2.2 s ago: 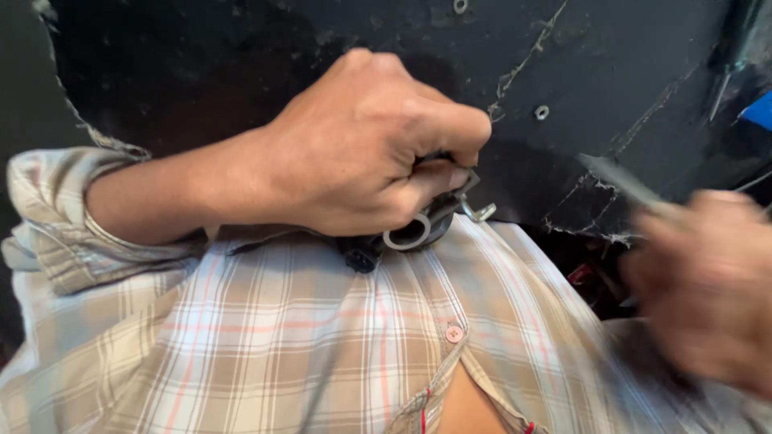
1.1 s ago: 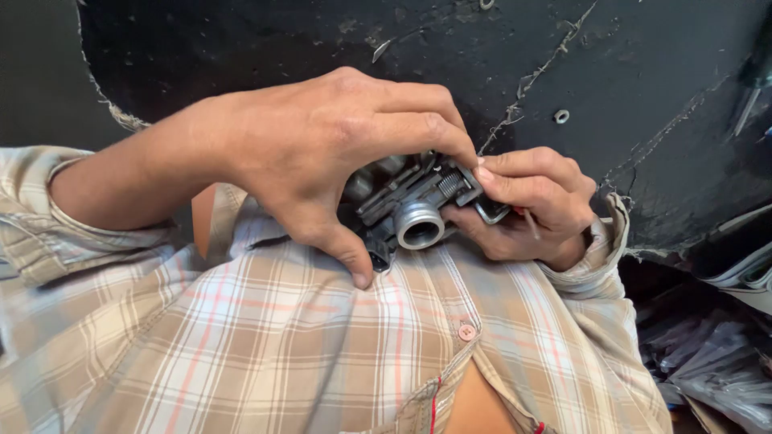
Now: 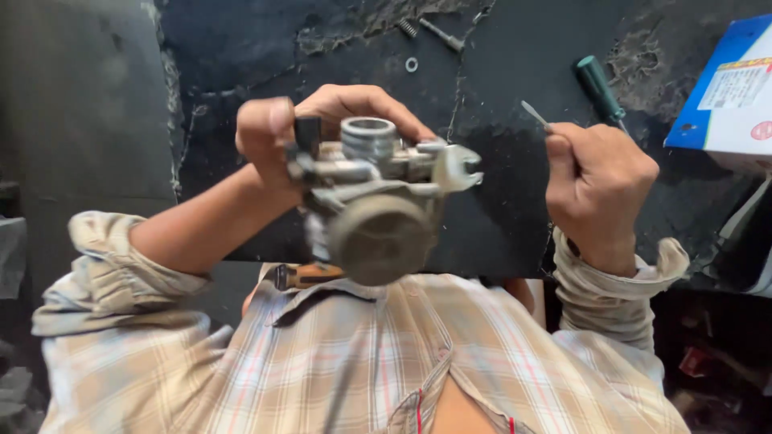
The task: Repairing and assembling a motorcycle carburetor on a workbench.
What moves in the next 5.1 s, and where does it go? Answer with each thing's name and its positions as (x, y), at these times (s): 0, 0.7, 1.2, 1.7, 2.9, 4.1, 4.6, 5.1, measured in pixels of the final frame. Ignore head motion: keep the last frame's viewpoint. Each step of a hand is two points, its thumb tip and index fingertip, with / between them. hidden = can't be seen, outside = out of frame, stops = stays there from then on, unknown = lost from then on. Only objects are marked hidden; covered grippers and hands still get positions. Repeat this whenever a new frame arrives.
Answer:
metal carburetor: (376, 193) (420, 192) (425, 166) (358, 150) (394, 118) (400, 126) (391, 120) (377, 116)
small red-handled screwdriver: (545, 124) (532, 174) stops
small hex nut: (486, 127) (486, 127) (486, 127) (487, 208) hidden hidden hidden hidden
flat silver washer: (411, 64) (411, 64) hidden hidden hidden (456, 123) (448, 93) (448, 98)
left hand: (289, 150)/(412, 138) (450, 229)/(473, 203) (383, 129)/(433, 131) (331, 83)/(386, 93) (291, 66)/(375, 62) (325, 78)/(389, 74) (332, 81)/(384, 80) (298, 75)/(351, 77)
right hand: (552, 130)/(554, 130) (451, 262)/(499, 185) (463, 210)/(496, 149) (495, 219)/(502, 211) (468, 105)/(474, 98) (501, 114)/(504, 89) (577, 40)/(573, 58) (535, 78)/(532, 81)

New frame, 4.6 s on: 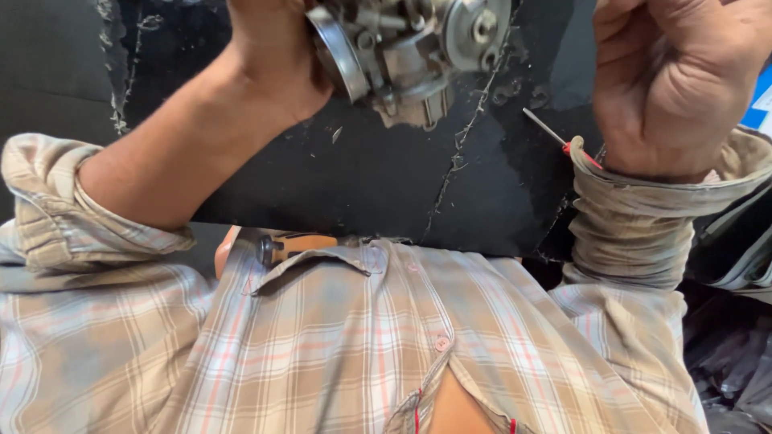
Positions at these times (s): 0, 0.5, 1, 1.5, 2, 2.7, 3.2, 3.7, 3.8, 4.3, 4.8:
metal carburetor: (408, 51) (385, 44) (388, 47) (402, 50) (414, 52) (417, 52) (417, 51) (419, 52) (419, 56) (420, 50) (420, 48)
flat silver washer: (484, 27) (484, 34) (484, 40) (485, 47) hidden hidden hidden hidden hidden hidden hidden
left hand: outside outside outside outside outside outside outside outside/(411, 4) outside/(407, 7) (406, 7)/(394, 24) (439, 4)/(411, 10)
right hand: outside/(658, 1) (635, 12)/(619, 20) (606, 41)/(623, 34) (512, 80)/(526, 63) (484, 75)/(513, 48) (503, 63)/(518, 44) (494, 64)/(518, 46) (497, 57)/(536, 73) (495, 84)/(536, 61) (485, 75)/(521, 86) (493, 60)/(507, 67)

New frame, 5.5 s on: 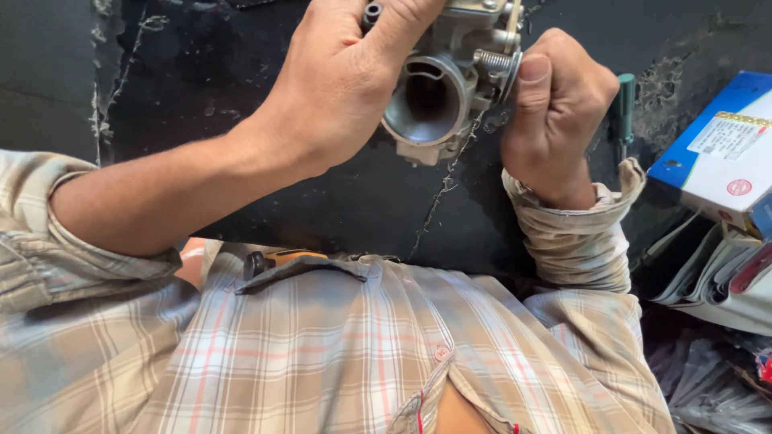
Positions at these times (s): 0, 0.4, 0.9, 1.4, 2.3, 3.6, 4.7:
metal carburetor: (444, 75) (446, 76) (519, 62) (560, 126) (513, 83) (497, 52) (525, 10)
left hand: (423, 4)/(431, 48) outside/(423, 49) (470, 115)/outside (454, 213)/(476, 33) outside/(441, 12) outside outside
right hand: (528, 56)/(523, 88) (511, 97)/(533, 83) (531, 97)/(549, 81) (494, 153)/(559, 93) (506, 150)/(556, 60) (590, 31)/(601, 14) (530, 25)/outside

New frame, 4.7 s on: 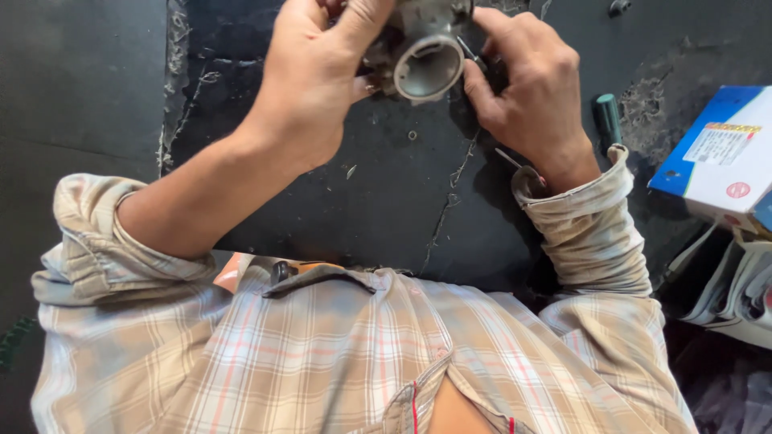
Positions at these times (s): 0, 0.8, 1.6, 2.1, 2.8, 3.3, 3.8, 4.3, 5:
metal carburetor: (420, 46) (417, 42) (409, 52) (404, 65) (392, 40) (401, 19) stops
tiny metal washer: (413, 135) (413, 135) (413, 135) (416, 137) hidden hidden (491, 115) (510, 141) hidden
metal idle adjustment screw: (470, 54) (495, 40) (478, 68) (468, 85) (468, 85) (497, 95) (473, 125) (484, 138) (491, 146)
left hand: outside/(391, 11) outside outside/(358, 6) (330, 10)/(347, 31) outside/(308, 20) (469, 107)/(460, 76) (472, 134)/(474, 119) (466, 147)/(475, 131) (459, 144)/(487, 97)
right hand: (472, 62)/(479, 20) (487, 48)/(500, 28) (516, 43)/(523, 36) (426, 153)/(425, 132) (498, 88)/(491, 57) (497, 115)/(483, 103) (497, 121)/(496, 101) (506, 158)/(514, 137) (472, 168)/(485, 117)

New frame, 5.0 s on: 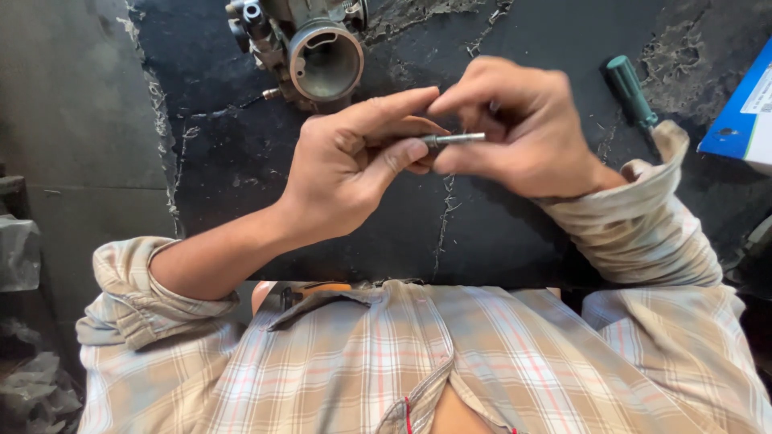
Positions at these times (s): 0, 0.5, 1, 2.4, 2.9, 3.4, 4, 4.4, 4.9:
metal carburetor: (309, 46) (309, 46) (309, 46) (309, 46) (285, 66) (358, 106) (361, 119) stops
small hex nut: hidden hidden hidden hidden (308, 15) (369, 45) (380, 63) stops
metal idle adjustment screw: (454, 139) (441, 116) (450, 133) (437, 119) (448, 100) (458, 98) (443, 99) stops
small coil spring: hidden (505, 85) (481, 114) (437, 123) (449, 111) (463, 96) (442, 98) stops
left hand: (419, 144)/(434, 93) (413, 148)/(423, 113) (425, 166)/(431, 141) (353, 120)/outside (315, 109)/(206, 13) (398, 162)/(304, 76) (423, 201)/(317, 98) stops
right hand: (440, 163)/(440, 112) (532, 81)/(547, 55) (493, 122)/(523, 83) (442, 139)/(432, 124) (458, 119)/(463, 99) (476, 104)/(479, 80) (463, 104)/(469, 85) (459, 112)/(467, 94) (458, 96)/(470, 101)

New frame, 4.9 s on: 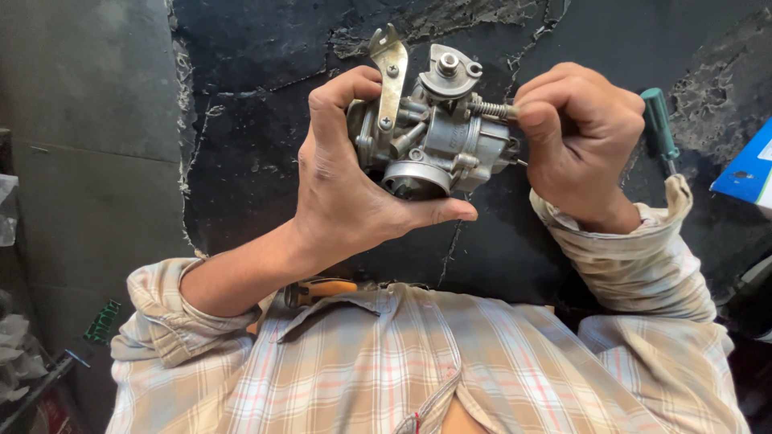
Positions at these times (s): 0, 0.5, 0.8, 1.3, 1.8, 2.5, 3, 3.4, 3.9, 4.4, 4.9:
metal carburetor: (428, 127) (423, 131) (421, 129) (419, 130) (422, 132) (423, 131) (425, 127) (450, 135) (465, 93) (458, 91) (458, 90)
small hex nut: (448, 61) (445, 65) (444, 63) (441, 64) (443, 70) (445, 70) (447, 70) (445, 64) (445, 45) (440, 54) (437, 55)
metal idle adjustment screw: (497, 110) (495, 115) (495, 112) (491, 112) (494, 116) (491, 117) (493, 118) (497, 102) (488, 93) (476, 104) (487, 77)
small coil spring: (492, 108) (487, 113) (486, 110) (481, 111) (485, 115) (486, 116) (486, 117) (487, 103) (480, 95) (470, 104) (477, 78)
left hand: (470, 215)/(372, 93) (467, 213)/(370, 92) (469, 214)/(366, 98) (467, 214)/(366, 99) (469, 214)/(366, 104) (468, 214)/(365, 99) (468, 218)/(369, 94) (461, 192)/(397, 87) (474, 175)/(407, 70) (468, 179)/(402, 73) (466, 182)/(400, 75)
right hand: (518, 108)/(522, 111) (516, 122)/(517, 110) (530, 116)/(516, 103) (514, 126)/(508, 110) (518, 97)/(515, 124) (511, 115)/(514, 114) (518, 105)/(511, 134) (545, 92)/(534, 136) (519, 72)/(507, 110) (506, 89)/(514, 120) (521, 94)/(524, 92)

